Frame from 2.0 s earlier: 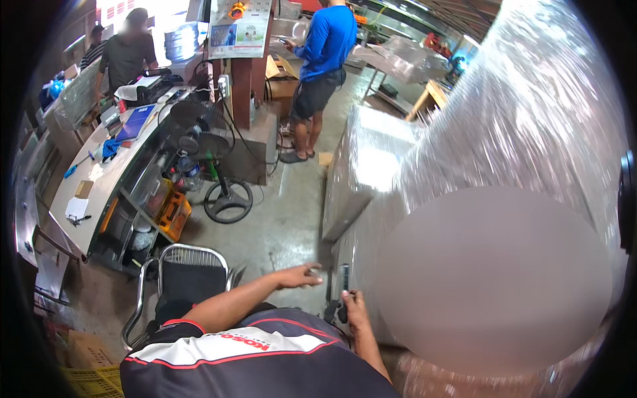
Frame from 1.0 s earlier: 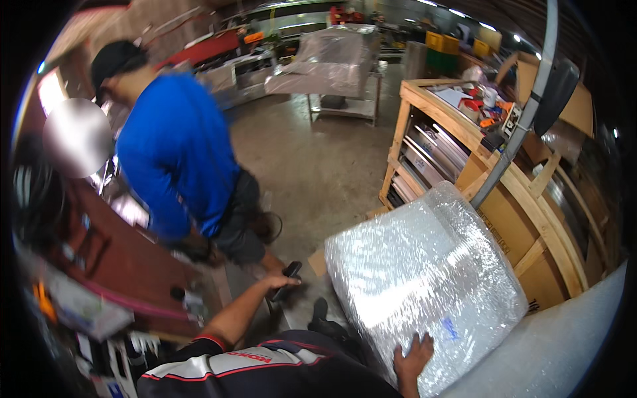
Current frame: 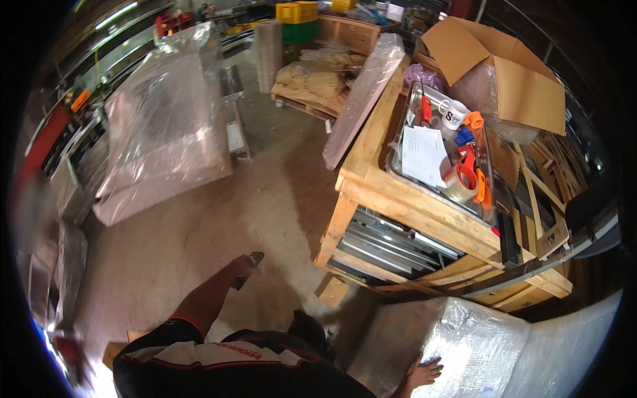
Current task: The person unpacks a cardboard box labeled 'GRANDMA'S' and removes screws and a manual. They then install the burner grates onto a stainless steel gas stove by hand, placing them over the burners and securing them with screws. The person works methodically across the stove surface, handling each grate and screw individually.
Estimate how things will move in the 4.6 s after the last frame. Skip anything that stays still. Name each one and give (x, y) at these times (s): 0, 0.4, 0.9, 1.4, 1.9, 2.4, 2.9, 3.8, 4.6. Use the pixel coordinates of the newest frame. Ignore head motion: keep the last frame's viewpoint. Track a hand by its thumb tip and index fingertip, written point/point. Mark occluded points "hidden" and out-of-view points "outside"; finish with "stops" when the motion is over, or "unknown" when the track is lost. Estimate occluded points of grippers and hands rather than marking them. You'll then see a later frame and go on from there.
black smartphone: (248, 270) (270, 184) (268, 145) (262, 92) (241, 68) (232, 53) hidden hidden (220, 34)
left hand: (263, 274)/(251, 265) (277, 190)/(264, 185) (276, 144)/(265, 146) (268, 89)/(261, 93) (246, 63)/(236, 69) (235, 50)/(228, 55) (216, 69)/(212, 74) (219, 47)/(216, 51) (223, 34)/(221, 35)
right hand: (420, 354)/(441, 359) (420, 295)/(436, 295) (339, 137)/(345, 139) (317, 107)/(319, 111) (286, 47)/(287, 47) (274, 19)/(275, 19) (257, 31)/(259, 31) (252, 33)/(254, 34) (249, 39)/(248, 40)

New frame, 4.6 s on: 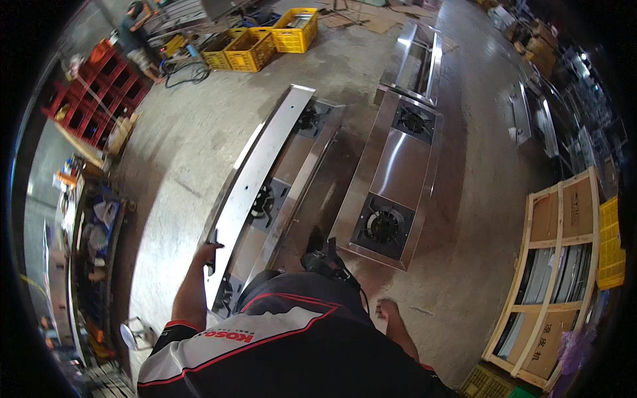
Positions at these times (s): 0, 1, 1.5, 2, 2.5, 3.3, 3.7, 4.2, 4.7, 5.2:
black smartphone: (212, 253) (292, 109) (318, 79) (309, 42) (307, 12) outside outside outside outside outside
left hand: (223, 246)/(218, 250) (302, 107)/(296, 117) (326, 76)/(322, 85) (315, 37)/(312, 45) (311, 8)/(304, 13) outside outside outside outside outside
right hand: (380, 300)/(376, 301) (405, 158)/(404, 162) (418, 55)/(418, 57) (375, 25)/(375, 28) (372, 16)/(373, 19) outside outside outside stops

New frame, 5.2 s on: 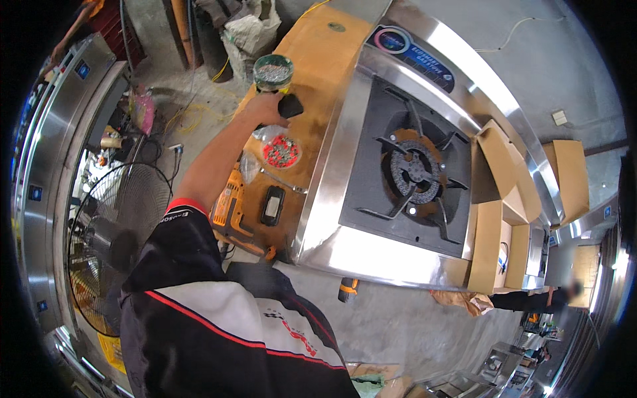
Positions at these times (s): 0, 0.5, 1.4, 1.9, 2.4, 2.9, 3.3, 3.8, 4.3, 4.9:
black smartphone: (283, 108) (230, 295) (301, 219) hidden hidden hidden hidden hidden hidden hidden
cardboard box labeled GRANDMA'S: (502, 219) (502, 219) (502, 219) (502, 219) (502, 219) (492, 213) (502, 213) (503, 222) (506, 279) (487, 272)
left hand: (287, 125)/(280, 97) (242, 313)/(241, 284) (313, 221)/(306, 213) (296, 241)/(289, 230) (313, 305)/(305, 289) (491, 126)/(479, 135) (506, 183)/(496, 162) (506, 175)/(503, 178) (509, 272)/(509, 218) (468, 292)/(451, 268)
right hand: (333, 358)/(332, 356) (371, 329)/(371, 326) (377, 340)/(376, 335) (364, 330)/(363, 325) (486, 303)/(500, 295) (498, 273)/(511, 261) (535, 249)/(521, 239) (530, 233)/(524, 225) (541, 298)/(537, 274) (499, 302)/(495, 294)

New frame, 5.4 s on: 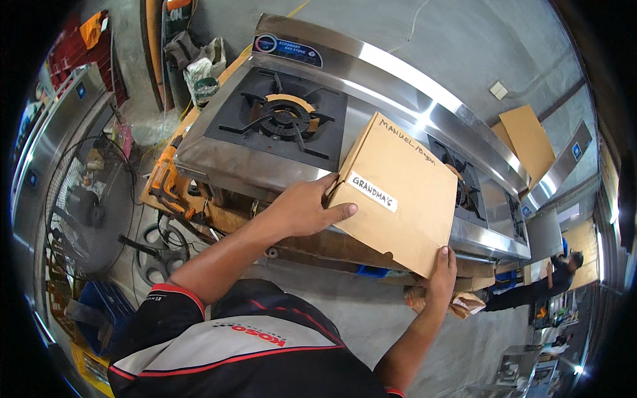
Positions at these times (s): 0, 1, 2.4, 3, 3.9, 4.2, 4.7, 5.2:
cardboard box labeled GRANDMA'S: (396, 195) (481, 257) (481, 325) (498, 323) (478, 319) (452, 318) (412, 300) hidden
left hand: (352, 209)/(335, 180) (442, 260)/(437, 200) (462, 329)/(472, 305) (499, 293)/(492, 284) (485, 296)/(475, 298) (455, 294)/(450, 301) (398, 323)/(384, 324) (373, 361)/(368, 365)
right hand: (445, 247)/(443, 246) (493, 314)/(500, 292) (483, 362)/(480, 356) (518, 333)/(512, 327) (499, 317)/(493, 312) (461, 326)/(454, 323) (419, 304)/(412, 304) (403, 305)/(401, 306)

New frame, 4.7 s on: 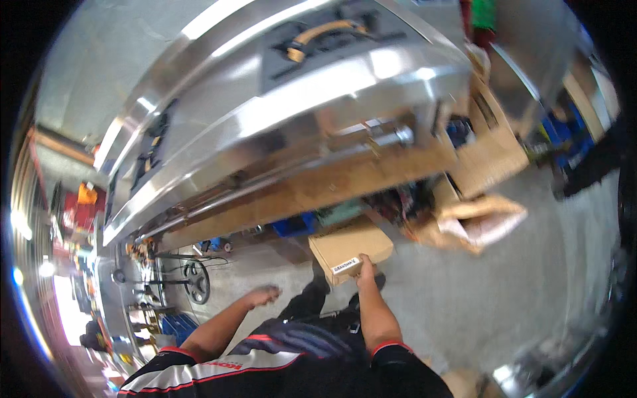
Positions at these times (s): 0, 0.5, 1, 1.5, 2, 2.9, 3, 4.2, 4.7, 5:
left hand: (279, 292)/(279, 293) (261, 337)/(268, 340) (261, 275)/(260, 272) (237, 275)/(239, 273) (161, 267)/(162, 266) (123, 192)/(122, 189) (126, 191)/(127, 190) (144, 204)/(145, 203) stops
right hand: (360, 253)/(363, 253) (355, 255)/(362, 256) (389, 262)/(393, 264) (290, 253)/(297, 249) (167, 255)/(177, 253) (101, 236)/(105, 228) (107, 235)/(110, 232) stops

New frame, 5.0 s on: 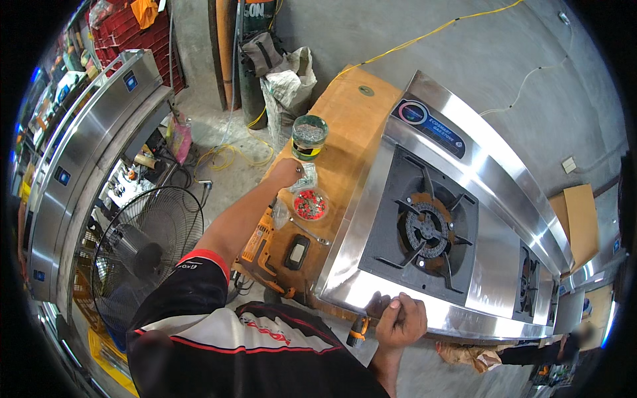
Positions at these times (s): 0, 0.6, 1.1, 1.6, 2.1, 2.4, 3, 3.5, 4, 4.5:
long silver screw: hidden hidden (390, 219) (483, 241) stops
long silver screw: hidden hidden (395, 202) (488, 235) (493, 236) (492, 234) (485, 244) (486, 226) (486, 207) (492, 206)
left hand: (300, 175)/(300, 173) (294, 171)/(295, 170) (382, 200)/(386, 189) (486, 234)/(484, 228) (481, 216)/(480, 206) (447, 172)/(436, 160) (474, 216)/(477, 194) (457, 234)/(477, 209) (307, 204)/(304, 201) (304, 205)/(302, 202)
right hand: (395, 302)/(398, 297) (388, 305)/(393, 298) (419, 289)/(429, 258) (489, 242)/(488, 236) (490, 239)/(489, 234) (487, 238)/(485, 229) (485, 245)/(485, 237) (463, 214)/(452, 224) (495, 208)/(485, 214) (496, 210)/(489, 214)

